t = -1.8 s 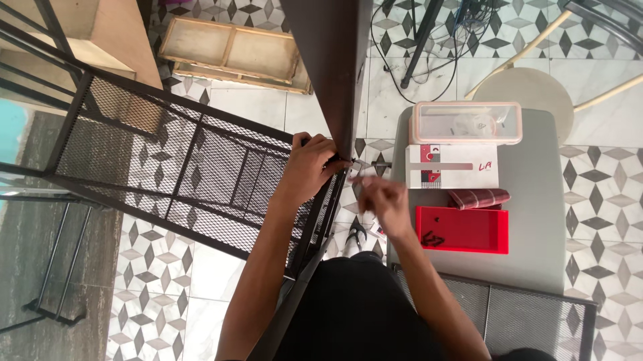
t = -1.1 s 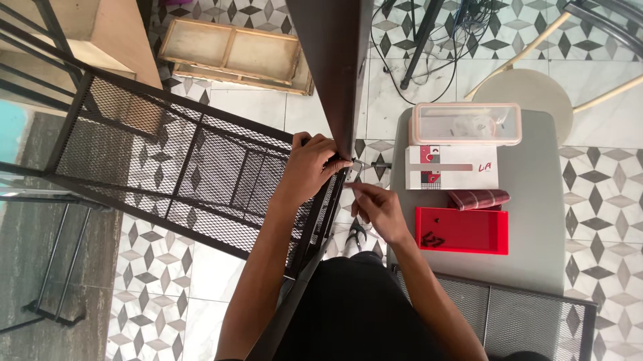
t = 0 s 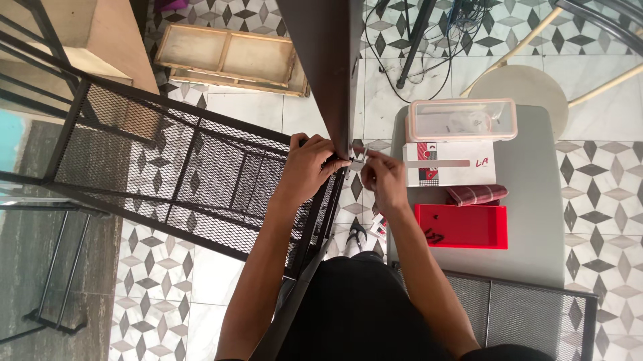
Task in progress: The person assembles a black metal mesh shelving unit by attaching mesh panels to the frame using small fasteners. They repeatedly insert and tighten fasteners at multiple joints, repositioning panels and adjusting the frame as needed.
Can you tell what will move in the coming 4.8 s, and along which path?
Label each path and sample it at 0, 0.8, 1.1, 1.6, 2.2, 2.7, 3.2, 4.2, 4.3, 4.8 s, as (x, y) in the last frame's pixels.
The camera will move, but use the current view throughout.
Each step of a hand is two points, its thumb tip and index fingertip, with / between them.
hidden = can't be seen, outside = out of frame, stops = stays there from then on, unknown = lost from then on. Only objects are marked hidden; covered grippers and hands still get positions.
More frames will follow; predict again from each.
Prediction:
small silver hex key: (364, 157) (360, 165) (368, 152) (360, 165) (361, 161) (357, 167) (365, 164) (396, 180) (402, 185) (467, 227)
left hand: (349, 165)/(343, 157) (350, 165)/(344, 156) (350, 165)/(344, 155) (351, 165)/(344, 157) (348, 164)/(344, 156) (349, 162)/(343, 154) (354, 167)/(353, 160) (362, 177)/(356, 163) (361, 173)/(359, 161) (370, 165)/(374, 147)
right hand: (371, 160)/(357, 150) (365, 175)/(353, 163) (375, 159)/(360, 143) (365, 187)/(353, 171) (372, 164)/(357, 156) (356, 173)/(359, 158) (373, 164)/(364, 154) (402, 185)/(401, 175) (409, 191)/(408, 183) (454, 227)/(454, 224)

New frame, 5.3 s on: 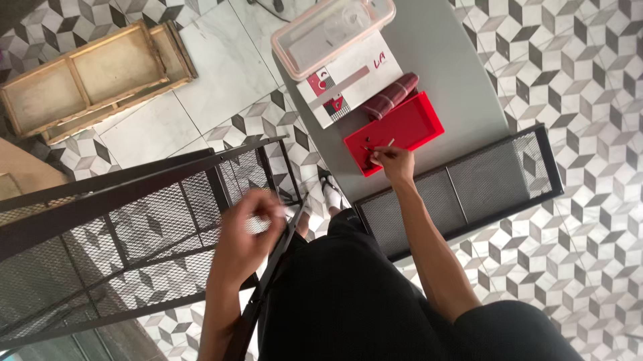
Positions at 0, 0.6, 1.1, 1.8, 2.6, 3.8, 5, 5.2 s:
small silver hex key: (389, 144) (388, 149) (346, 202) (288, 309) outside hidden hidden hidden
small black screw: hidden (373, 162) hidden hidden outside outside outside outside
left hand: (284, 213)/(279, 210) (312, 219)/(313, 220) (244, 243)/(254, 244) outside outside outside outside outside
right hand: (377, 151)/(376, 147) (379, 157)/(388, 140) (350, 196)/(344, 189) (296, 312)/(290, 307) outside outside outside outside

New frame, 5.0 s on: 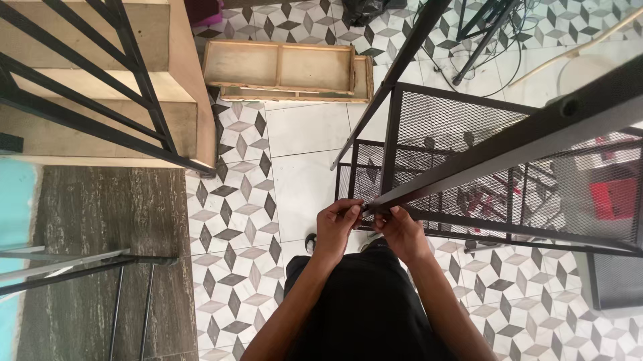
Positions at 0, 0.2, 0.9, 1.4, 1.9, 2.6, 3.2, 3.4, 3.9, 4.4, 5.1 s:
small black screw: (364, 207) (365, 206) (363, 205) (364, 203) (365, 204) (365, 206) (367, 204) (366, 202) (369, 202) (366, 202) (374, 194)
left hand: (358, 207)/(363, 202) (357, 206)/(363, 201) (356, 205)/(362, 201) (358, 203)/(364, 200) (362, 207)/(362, 204) (361, 207)/(362, 202) (362, 204)/(363, 204) (361, 200)/(364, 203) (365, 201)/(367, 202) (358, 222)/(360, 210) (369, 206)/(363, 209)
right hand: (397, 206)/(383, 205) (397, 206)/(382, 202) (397, 205)/(380, 199) (397, 203)/(379, 199) (397, 203)/(382, 200) (396, 205)/(381, 201) (398, 203)/(384, 198) (399, 204)/(384, 198) (399, 201)/(385, 196) (397, 200)/(383, 192) (403, 191)/(387, 182)

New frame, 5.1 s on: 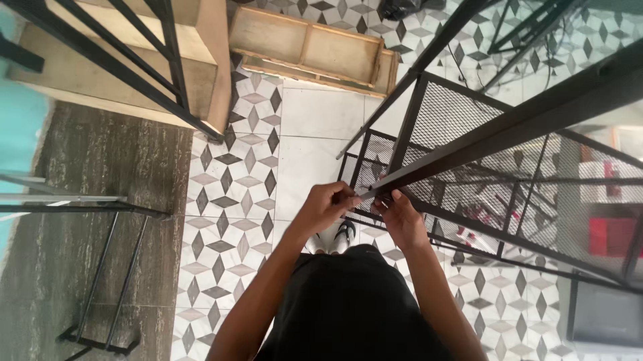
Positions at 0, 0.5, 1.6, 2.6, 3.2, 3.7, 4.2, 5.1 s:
small silver hex key: (357, 197) (370, 199) (336, 195) (382, 185) (365, 193) (374, 194) (377, 194) (372, 185)
small black screw: (368, 191) (377, 192) (349, 192) (384, 191) (378, 190) (384, 192) (386, 190) (378, 193)
left hand: (361, 201)/(354, 203) (363, 202)/(372, 193) (331, 193)/(335, 202) (384, 178)/(387, 174) (358, 195)/(363, 205) (368, 200)/(376, 206) (372, 188)/(377, 181) (374, 174)/(369, 187)
right hand: (397, 192)/(383, 181) (399, 192)/(384, 184) (383, 192)/(371, 180) (404, 192)/(402, 183) stops

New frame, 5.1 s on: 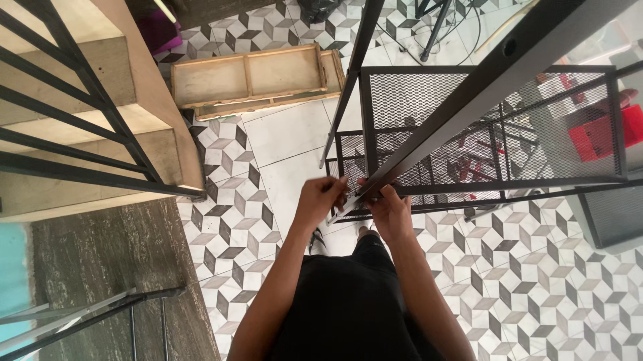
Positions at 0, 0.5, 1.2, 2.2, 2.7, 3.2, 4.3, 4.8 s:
small silver hex key: (350, 190) (351, 205) (348, 187) (355, 191) (352, 188) (351, 207) (354, 189) (353, 197)
left hand: (346, 179)/(348, 192) (350, 227)/(357, 219) (350, 166)/(348, 168) (354, 187)/(347, 196) (346, 175)/(351, 190) (348, 216)/(357, 220) (347, 181)/(349, 186) (352, 201)/(353, 196)
right hand: (384, 184)/(378, 176) (384, 185)/(378, 177) (385, 187)/(381, 178) (385, 185)/(377, 178) (388, 185)/(379, 177) (390, 185)/(383, 178) (387, 185)/(386, 169) (388, 185)/(389, 167)

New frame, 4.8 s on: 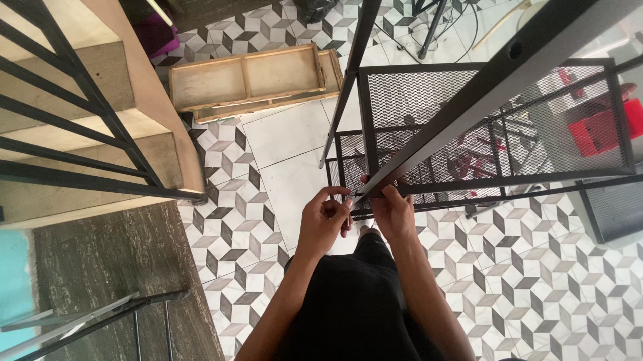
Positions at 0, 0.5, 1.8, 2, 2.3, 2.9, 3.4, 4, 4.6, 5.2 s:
small silver hex key: (351, 199) (354, 202) (352, 191) (355, 192) (354, 193) (351, 193) (357, 189) stops
left hand: (350, 203)/(350, 197) (352, 224)/(356, 207) (358, 198)/(357, 191) (360, 197)/(356, 193) (355, 197)/(355, 195) (350, 197)/(350, 186) (355, 191)/(352, 192) (354, 190)/(353, 198) (354, 181)/(357, 200) (348, 182)/(351, 200)

